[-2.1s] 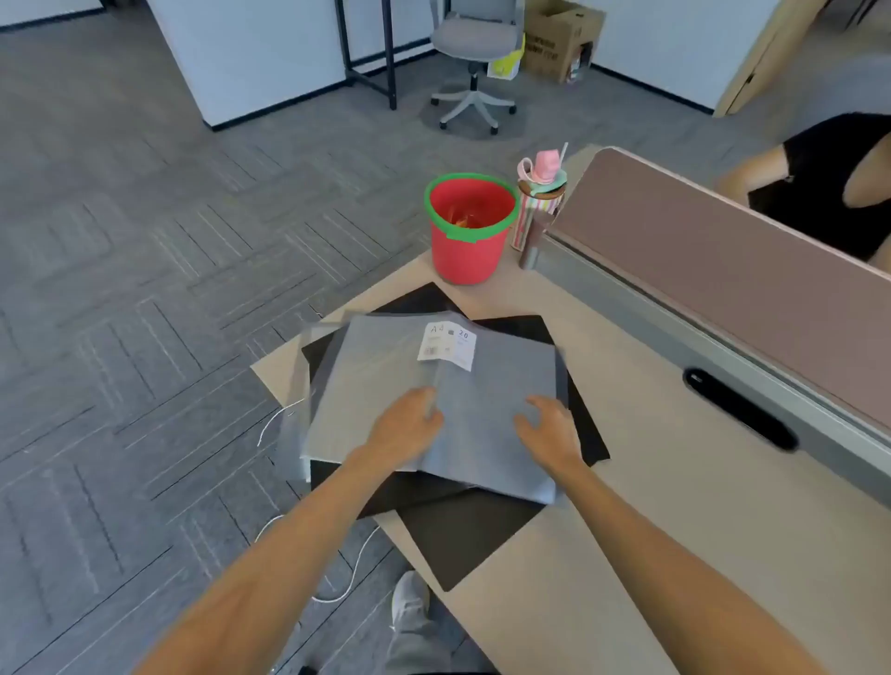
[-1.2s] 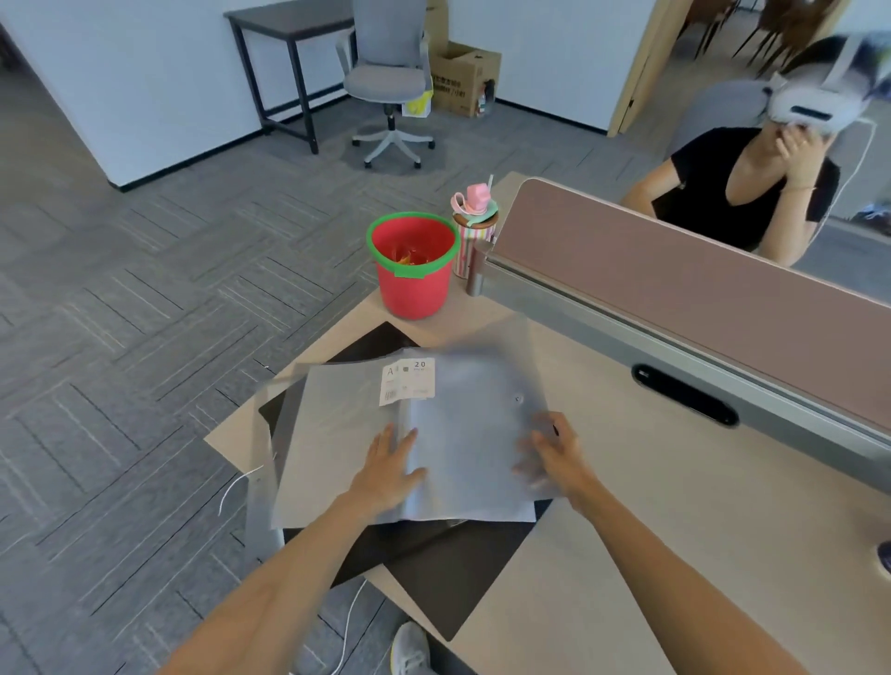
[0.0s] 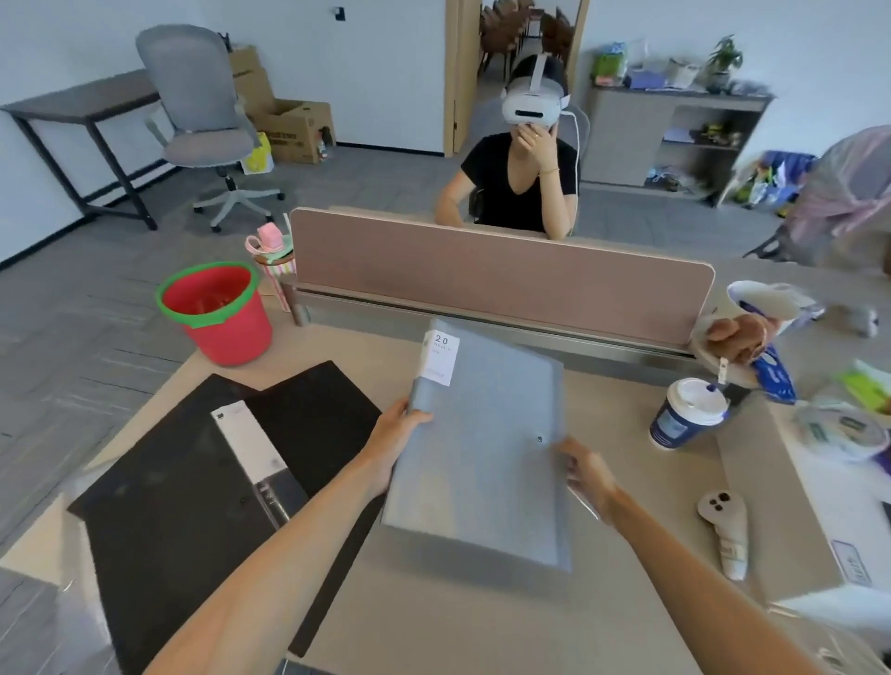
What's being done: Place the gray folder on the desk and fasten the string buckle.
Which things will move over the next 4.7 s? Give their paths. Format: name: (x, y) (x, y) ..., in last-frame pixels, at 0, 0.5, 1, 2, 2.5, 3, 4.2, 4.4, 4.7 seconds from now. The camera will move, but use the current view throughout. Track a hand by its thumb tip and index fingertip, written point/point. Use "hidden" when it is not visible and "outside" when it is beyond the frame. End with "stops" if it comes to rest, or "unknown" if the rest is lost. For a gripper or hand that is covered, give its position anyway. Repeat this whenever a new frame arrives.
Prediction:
gray translucent folder with string buckle: (483, 445) (458, 487) (467, 513) stops
left hand: (431, 419)/(434, 408) (425, 460)/(427, 446) (478, 535)/(494, 494) (464, 551)/(480, 502) (456, 531)/(473, 507) (478, 519)/(509, 497) (447, 509)/(475, 495) stops
right hand: (555, 447)/(540, 448) (548, 519)/(536, 522) (571, 538)/(564, 543) (530, 521)/(526, 527) (505, 514)/(499, 523) (543, 500)/(541, 503) (548, 523)/(532, 513) (545, 537)/(536, 531) (529, 526)/(529, 529)

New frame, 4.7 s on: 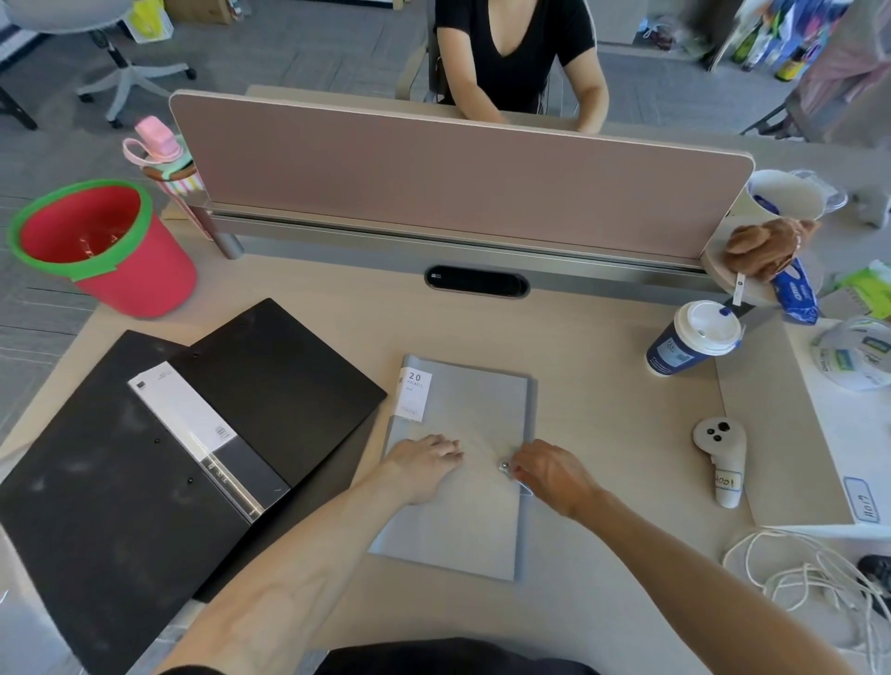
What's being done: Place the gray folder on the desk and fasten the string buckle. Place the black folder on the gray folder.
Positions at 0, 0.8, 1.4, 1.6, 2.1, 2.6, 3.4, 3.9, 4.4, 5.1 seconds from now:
gray translucent folder with string buckle: (457, 466) (455, 467) (458, 472) (472, 471) (538, 425) (579, 404) stops
black folder with white spine label: (199, 448) (199, 448) (199, 448) (199, 448) (199, 448) (199, 448) (199, 448) (215, 438) (199, 425) (258, 327)
left hand: (430, 469)/(462, 447) (426, 469)/(451, 458) (411, 458)/(406, 421) (432, 446)/(425, 421) (489, 393)/(480, 366) (524, 379)/(521, 366) (406, 468)/(401, 435) (263, 512)/(266, 452) (209, 496)/(223, 452) (289, 495)/(242, 414)
right hand: (520, 476)/(521, 479) (517, 485)/(517, 480) (546, 475)/(531, 446) (554, 476)/(542, 450) (619, 438)/(606, 426) (653, 417)/(640, 411) (493, 437)/(478, 431) (366, 452)/(362, 442) (326, 392)/(329, 389) (372, 389)/(365, 367)

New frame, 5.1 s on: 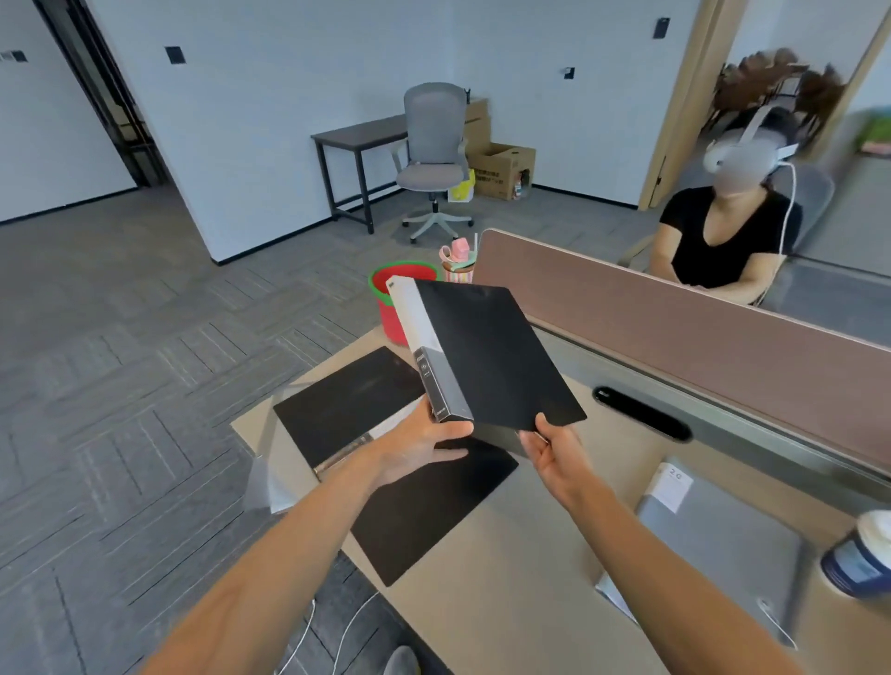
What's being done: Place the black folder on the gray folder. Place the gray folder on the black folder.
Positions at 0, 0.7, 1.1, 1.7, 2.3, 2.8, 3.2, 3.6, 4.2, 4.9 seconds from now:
gray translucent folder with string buckle: (721, 557) (721, 557) (721, 557) (706, 565) (706, 578) (680, 553) (688, 551) (689, 542) stops
black folder with white spine label: (480, 355) (558, 415) (555, 534) (579, 549) (556, 536) (730, 576) (736, 570) (718, 613) stops
left hand: (482, 423)/(463, 386) (512, 405)/(508, 397) (492, 457)/(486, 452) (539, 488)/(525, 462) (595, 501)/(588, 476) (629, 527)/(637, 506) (638, 515)/(643, 496) (532, 485)/(536, 474) (389, 445)/(399, 424) (385, 446)/(402, 424)
right hand: (536, 418)/(534, 406) (602, 441)/(626, 445) (574, 523)/(578, 528) (679, 586)/(676, 579) (754, 621)/(769, 601) (740, 564)/(760, 557) (742, 560)/(747, 547) (593, 496)/(587, 482) (483, 461)/(505, 459) (474, 464)/(481, 444)

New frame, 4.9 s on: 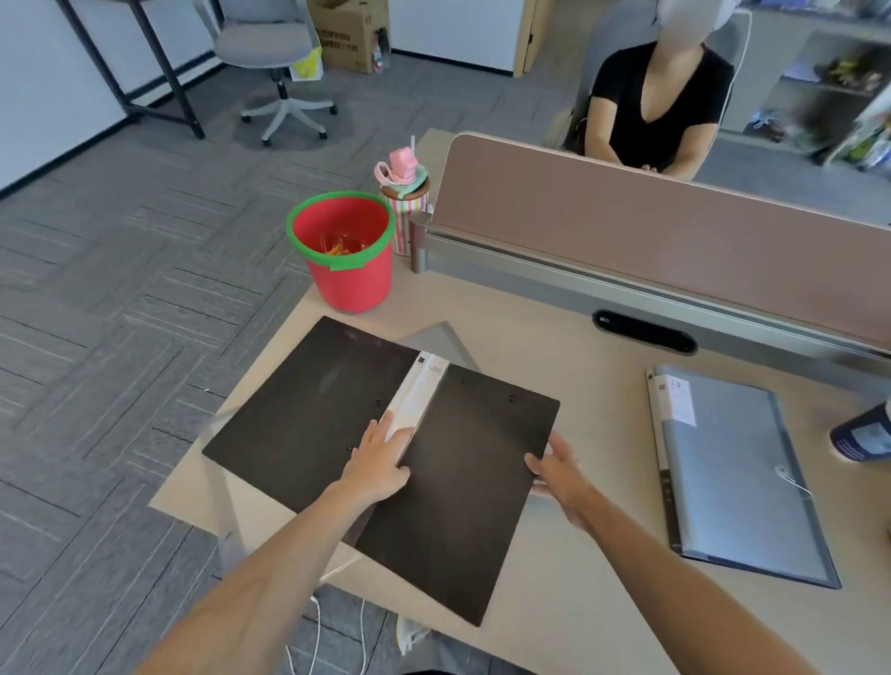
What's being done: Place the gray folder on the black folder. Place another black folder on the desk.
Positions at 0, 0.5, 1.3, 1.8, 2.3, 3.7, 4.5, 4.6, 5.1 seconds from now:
gray translucent folder with string buckle: (738, 469) (738, 469) (738, 469) (738, 469) (732, 469) (581, 462) (658, 450) stops
black folder with white spine label: (665, 473) (665, 473) (665, 473) (665, 473) (683, 521) (673, 452) (581, 437) stops
black folder with rivets and clear spine: (390, 445) (480, 411) (591, 428) (595, 467) (570, 438) stops
gray translucent folder with string buckle: (439, 344) (439, 344) (439, 344) (439, 344) (439, 344) (439, 344) (439, 344) (439, 344) (371, 446)
left hand: (402, 465)/(410, 427) (429, 385)/(389, 351) (534, 374)/(508, 375) (547, 423)/(543, 410) (698, 483)/(666, 465) (568, 480)/(549, 452) (501, 509)/(492, 505) (459, 525)/(454, 506) (404, 527)/(395, 456)
right hand: (528, 458)/(524, 428) (573, 375)/(560, 353) (648, 402)/(643, 384) (703, 455)/(688, 454) (803, 499)/(808, 487) (657, 492)/(657, 477) (576, 447)/(556, 443) (544, 449)/(527, 447) (510, 447)/(509, 430)

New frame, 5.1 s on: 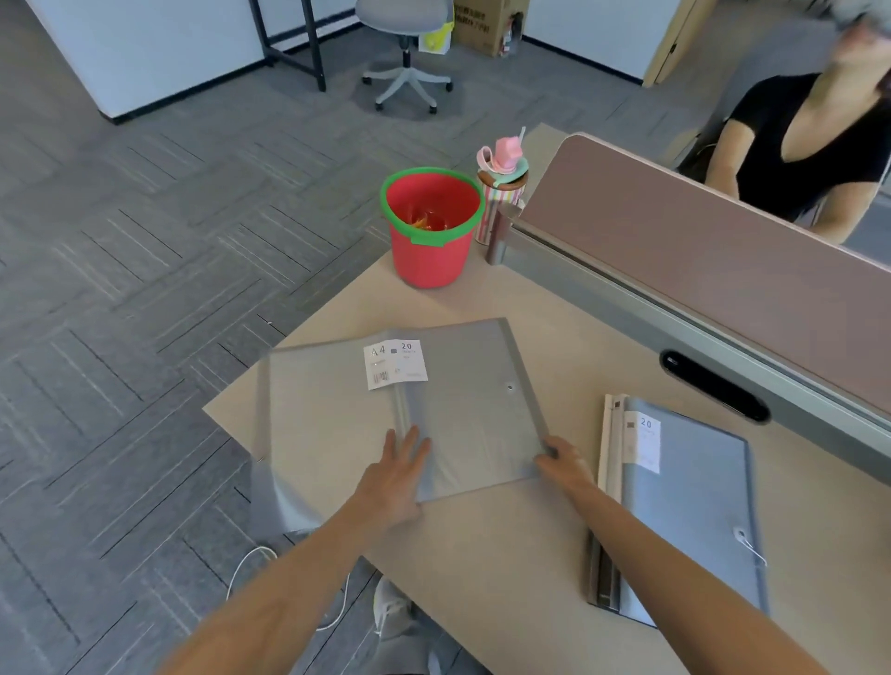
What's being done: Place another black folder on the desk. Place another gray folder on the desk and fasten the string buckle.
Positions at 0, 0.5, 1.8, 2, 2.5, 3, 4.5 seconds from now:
gray translucent folder with string buckle: (404, 418) (409, 415) (487, 437) (456, 453) (418, 448) (427, 447) (426, 446)
left hand: (415, 502)/(424, 433) (416, 479)/(425, 434) (439, 450)/(437, 432) (415, 465)/(411, 449) (368, 449)/(362, 417) (433, 473)/(451, 435) (417, 466)/(439, 424)
right hand: (538, 460)/(541, 443) (552, 443)/(550, 447) (569, 440)/(556, 418) (524, 445)/(522, 423) (516, 464)/(510, 454) (538, 473)/(536, 472) (494, 452)/(499, 457)

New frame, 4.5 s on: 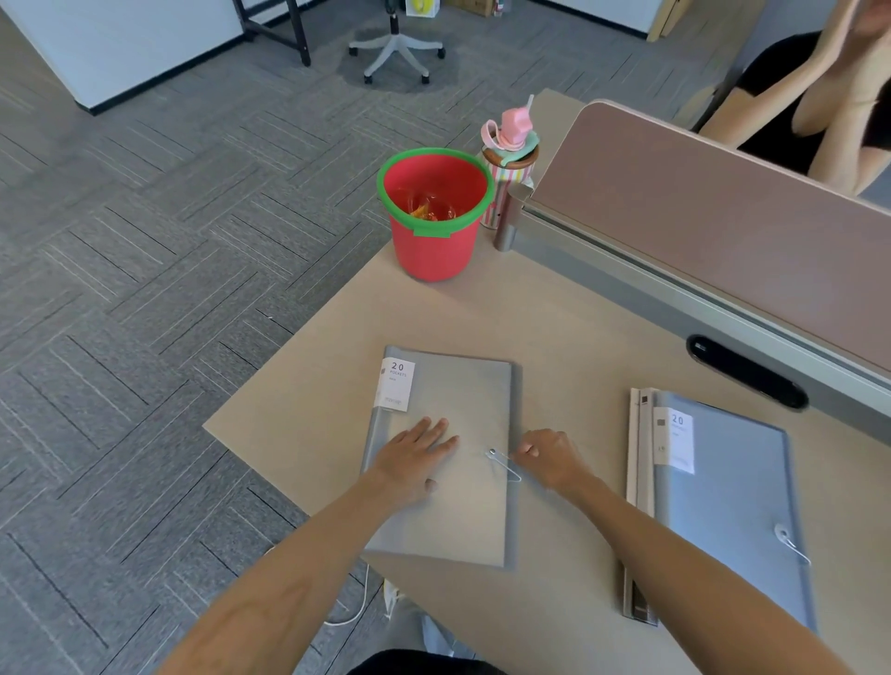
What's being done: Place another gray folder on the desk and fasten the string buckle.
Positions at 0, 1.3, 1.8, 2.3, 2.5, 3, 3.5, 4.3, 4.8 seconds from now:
gray translucent folder with string buckle: (443, 455) (442, 455) (442, 455) (444, 454) (443, 455) (443, 454) (441, 455) (439, 456) (458, 469)
left hand: (434, 476)/(454, 429) (429, 473)/(455, 432) (432, 473)/(458, 429) (429, 476)/(454, 431) (430, 477)/(455, 431) (432, 477)/(455, 431) (431, 474)/(455, 430) (409, 460)/(417, 413) (413, 431)/(413, 419)
right hand: (516, 459)/(522, 465) (526, 447)/(529, 453) (495, 486)/(496, 484) (494, 453)/(488, 445) (506, 462)/(507, 446) (524, 451)/(523, 452) (520, 454)/(513, 455) (523, 457)/(512, 448) (530, 470)/(534, 458)

